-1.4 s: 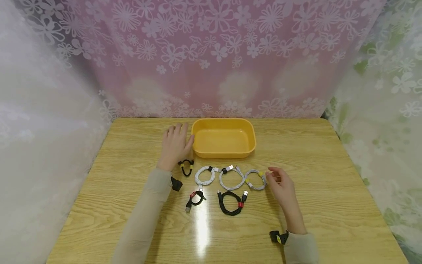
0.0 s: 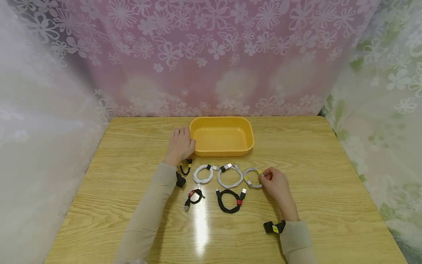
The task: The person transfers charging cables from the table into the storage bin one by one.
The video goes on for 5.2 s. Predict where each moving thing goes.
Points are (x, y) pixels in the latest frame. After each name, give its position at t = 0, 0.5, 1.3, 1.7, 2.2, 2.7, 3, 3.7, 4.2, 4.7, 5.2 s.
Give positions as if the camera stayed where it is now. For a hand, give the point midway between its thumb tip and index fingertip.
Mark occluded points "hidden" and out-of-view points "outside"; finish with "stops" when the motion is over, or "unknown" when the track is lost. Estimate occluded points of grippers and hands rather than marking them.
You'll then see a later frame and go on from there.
light gray coiled cable with yellow tie: (254, 177) (253, 177) (253, 177) (253, 175) (253, 166) (250, 154) (247, 145) (233, 134) (224, 132) (221, 135) (221, 139)
right hand: (266, 176) (265, 176) (264, 174) (265, 172) (264, 164) (261, 151) (258, 143) (242, 132) (234, 130) (231, 134) (229, 137)

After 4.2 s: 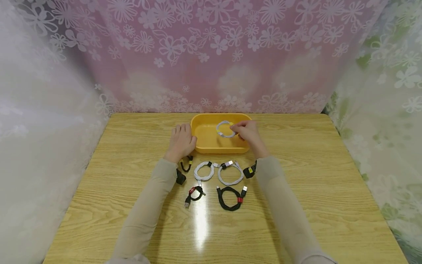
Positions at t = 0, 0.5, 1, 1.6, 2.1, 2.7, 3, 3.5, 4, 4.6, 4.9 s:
light gray coiled cable with yellow tie: (226, 129) (223, 133) (222, 136) stops
right hand: (235, 128) (232, 131) (231, 135) (231, 136) (231, 135) (233, 128) (233, 124) (234, 124) (238, 129) (242, 151) (245, 161)

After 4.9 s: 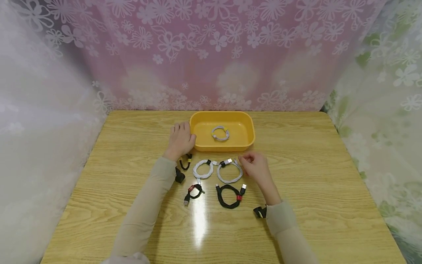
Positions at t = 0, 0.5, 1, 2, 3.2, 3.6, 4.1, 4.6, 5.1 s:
thin white coiled cable with black tie: (229, 172) (229, 172) (229, 172) (230, 172) (229, 159) (226, 148) (223, 139) (222, 129) (222, 130)
right hand: (244, 159) (244, 168) (245, 170) (245, 170) (245, 157) (241, 146) (238, 138) (237, 129) (236, 130)

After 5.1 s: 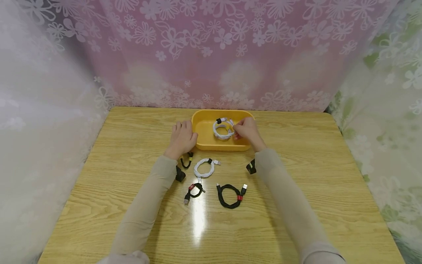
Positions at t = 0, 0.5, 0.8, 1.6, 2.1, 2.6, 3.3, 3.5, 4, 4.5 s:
right hand: (239, 130) (237, 132) (236, 132) (237, 128) (239, 125) (239, 127) (237, 146) (234, 151) (221, 164) (217, 170)

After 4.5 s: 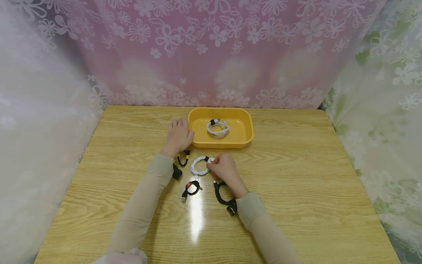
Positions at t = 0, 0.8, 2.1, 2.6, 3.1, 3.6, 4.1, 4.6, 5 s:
thick white coiled cable with black tie: (201, 166) (204, 168) (216, 145) (227, 128) stops
right hand: (214, 167) (214, 166) (228, 144) (239, 128) (238, 132) (237, 130) stops

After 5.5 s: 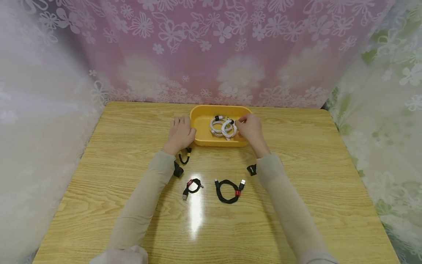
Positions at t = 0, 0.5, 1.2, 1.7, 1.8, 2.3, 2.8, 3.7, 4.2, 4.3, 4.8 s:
large black coiled cable with red tie: (228, 191) (228, 191) (228, 191) (228, 191) (228, 191) (228, 191) (227, 187) (226, 167) (224, 139) (222, 135) (218, 125)
right hand: (240, 122) (234, 135) (221, 161) (227, 179) (229, 181) (232, 182) (233, 179) (235, 160) (234, 134) (233, 129) (229, 121)

